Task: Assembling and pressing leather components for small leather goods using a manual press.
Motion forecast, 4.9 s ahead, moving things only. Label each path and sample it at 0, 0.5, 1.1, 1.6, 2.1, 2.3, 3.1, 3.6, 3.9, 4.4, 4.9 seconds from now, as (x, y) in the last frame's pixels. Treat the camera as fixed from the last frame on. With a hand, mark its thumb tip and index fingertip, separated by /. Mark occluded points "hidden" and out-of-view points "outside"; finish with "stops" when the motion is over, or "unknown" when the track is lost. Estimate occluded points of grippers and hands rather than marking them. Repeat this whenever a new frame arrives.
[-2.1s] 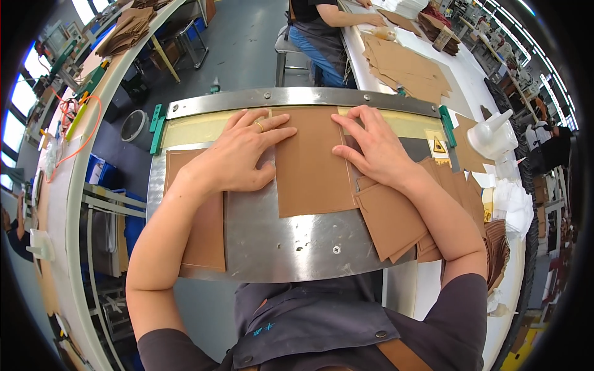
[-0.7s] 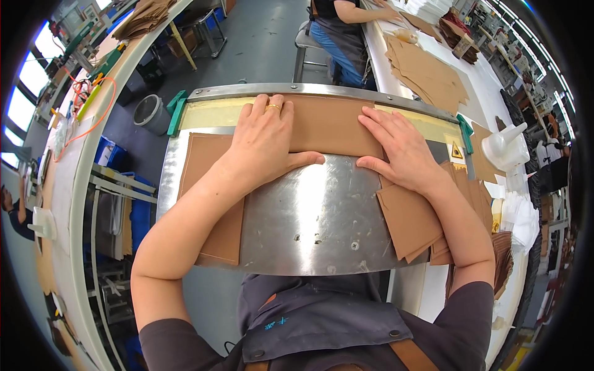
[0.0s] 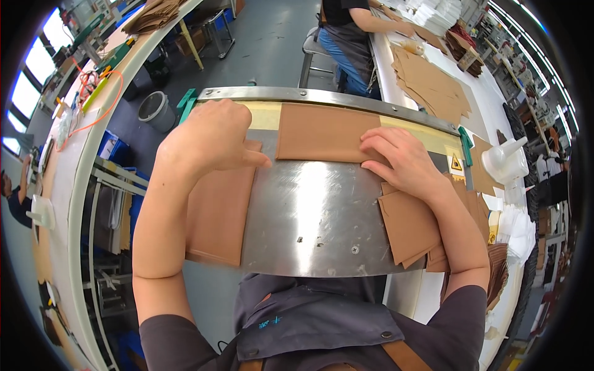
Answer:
brown leather panel: (329, 133) (404, 228) stops
brown leather panel: (220, 204) (236, 208) (332, 161) (342, 160) (340, 157) (339, 156) (323, 155) (341, 156) stops
left hand: (262, 164)/(236, 139) (281, 156)/(264, 164) (326, 157)/(320, 122) (327, 161)/(316, 115) (328, 160)/(311, 110) (327, 160)/(311, 110) (329, 188)/(348, 189) (317, 147)/(313, 115) (319, 148)/(311, 113) (316, 147)/(307, 112) (311, 148)/(307, 115)
right hand: (366, 167)/(367, 145) (467, 200)/(464, 187) (358, 171)/(361, 130) (373, 138)/(370, 113) (363, 159)/(364, 126) (361, 160)/(363, 126) (367, 155)/(357, 132) (365, 157)/(365, 128) (361, 158)/(362, 125) (360, 159)/(363, 126) (358, 161)/(364, 126)

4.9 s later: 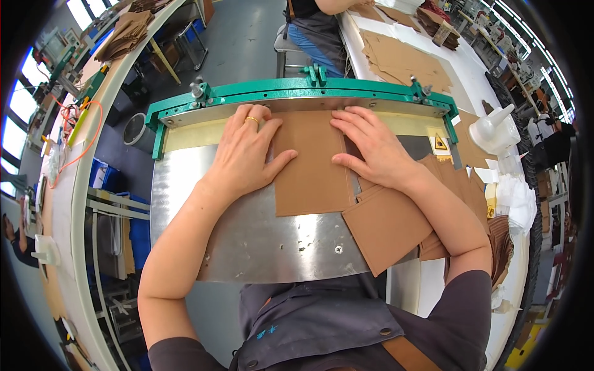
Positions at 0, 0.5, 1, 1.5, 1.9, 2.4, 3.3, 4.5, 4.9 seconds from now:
brown leather panel: (313, 163) (302, 139) (313, 134) (309, 132) (309, 132) (308, 133) (304, 137) (430, 188) (416, 183)
stack of folded brown leather pieces with logo labels: (404, 220) (404, 220) (404, 220) (404, 220) (404, 220) (404, 220) (404, 220) (437, 211) (424, 207)
left hand: (285, 153)/(277, 119) (297, 177)/(268, 151) (302, 171)/(270, 120) (297, 169)/(268, 115) (295, 170)/(265, 116) (292, 174)/(261, 119) (263, 181)/(263, 135) (412, 240)/(404, 168) (423, 290)/(425, 267)
right hand: (336, 159)/(337, 122) (350, 150)/(350, 127) (355, 143)/(355, 113) (349, 149)/(349, 114) (347, 162)/(342, 124) (346, 160)/(342, 122) (347, 159)/(348, 134) (473, 178)/(468, 166) (453, 192)/(452, 175)

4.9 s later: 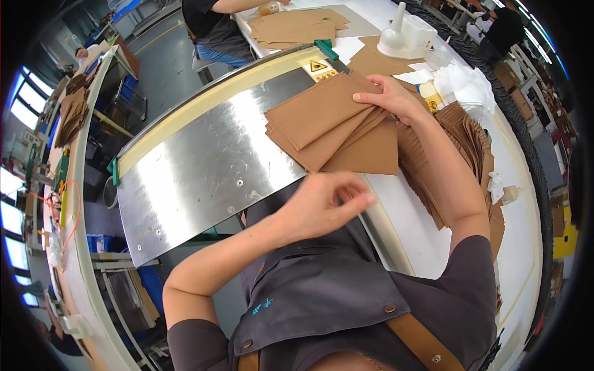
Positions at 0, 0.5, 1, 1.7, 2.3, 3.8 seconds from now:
brown leather panel: (320, 109) (311, 121) hidden hidden hidden hidden
stack of folded brown leather pieces with logo labels: (334, 123) (318, 140) (268, 145) (288, 100) (313, 99) (408, 246)
left hand: (364, 196)/(359, 175) (333, 153)/(344, 145) (293, 155)/(291, 138) (281, 100)/(259, 76) (337, 141)/(308, 126) (397, 208)/(391, 199)
right hand: (353, 96)/(358, 86) (323, 93)/(319, 71) (298, 139)/(294, 111) (295, 89)/(298, 64) (333, 92)/(320, 90) (423, 224)/(385, 254)

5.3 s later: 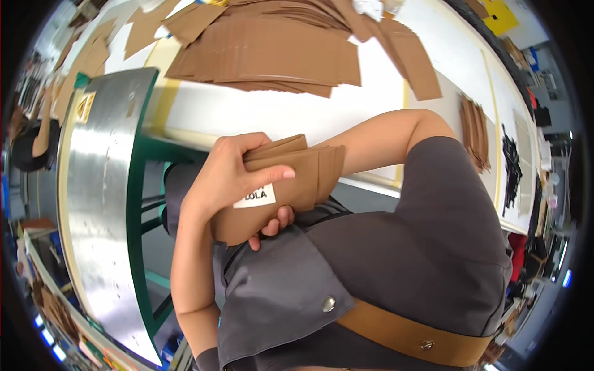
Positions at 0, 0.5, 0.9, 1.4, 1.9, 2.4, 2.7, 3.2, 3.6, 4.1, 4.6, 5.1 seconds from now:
stack of folded brown leather pieces with logo labels: (277, 188) (271, 170) (253, 176) (252, 179) (249, 180) (253, 182) (252, 185) (248, 189) (272, 108) (274, 107) (269, 101) (270, 107)
left hand: (289, 173)/(275, 161) (250, 142)/(255, 144) (249, 164)/(251, 144) (253, 167)/(255, 145) (250, 177)/(251, 145) (216, 131)/(254, 141) (216, 127)/(259, 143) (254, 185)/(265, 154) (255, 105)/(237, 67) (248, 137)/(213, 114) (251, 130)/(243, 115) (234, 123)/(239, 112)
right hand: (241, 186)/(255, 240) (303, 104)/(279, 126) (280, 129)/(268, 108) (263, 126)/(268, 121) (259, 120)/(252, 98) (256, 114)/(245, 108) (261, 112)/(251, 105) (276, 114)/(259, 94) (316, 70)/(313, 46) (322, 67)/(318, 55) (330, 89)/(326, 66) (325, 75)/(320, 63)

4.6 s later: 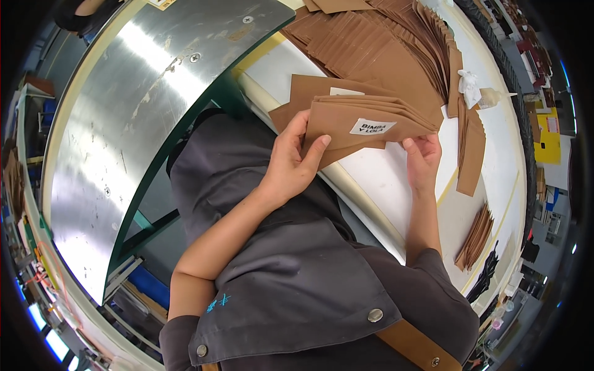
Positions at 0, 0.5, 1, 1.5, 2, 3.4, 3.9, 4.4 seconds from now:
stack of folded brown leather pieces with logo labels: (362, 122) (358, 132) (340, 124) (328, 133) (329, 149) (432, 171) (480, 251) (482, 248)
left hand: (326, 136)/(327, 116) (319, 121)/(325, 111) (302, 112)/(293, 95) (319, 158)/(315, 153) (298, 144)/(306, 143) (362, 133)/(364, 113) (352, 163)/(359, 152) (338, 174)/(343, 161)
right hand: (404, 140)/(411, 118) (410, 127)/(409, 113) (398, 105)/(396, 96) (331, 142)/(320, 90) (379, 147)/(391, 121) (437, 171)/(438, 155) (469, 263)/(473, 255) (454, 141)/(481, 145)

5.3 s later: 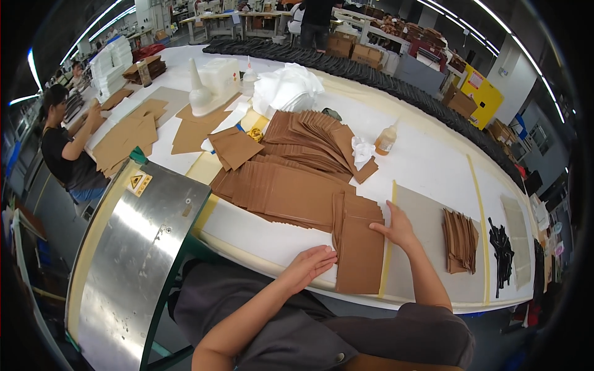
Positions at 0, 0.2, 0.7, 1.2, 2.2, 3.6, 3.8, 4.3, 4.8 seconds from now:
stack of long brown leather panels: (358, 243) (360, 248) (329, 255) (117, 339) (113, 333) (112, 346) stops
long brown leather panel: hidden hidden hidden hidden (73, 340) (123, 272) (124, 269) (121, 266) (120, 259)
left hand: (326, 248)/(329, 248) (341, 245)/(338, 249) (319, 247)/(310, 235) (104, 337)/(89, 324) unknown
right hand: (367, 229)/(381, 206) (357, 235)/(373, 207) (341, 218)/(346, 192) (112, 306)/(98, 285) (100, 297)/(85, 276) (106, 242)/(88, 227) (116, 249)/(102, 236) (112, 234)/(105, 218) (116, 235)/(105, 224)

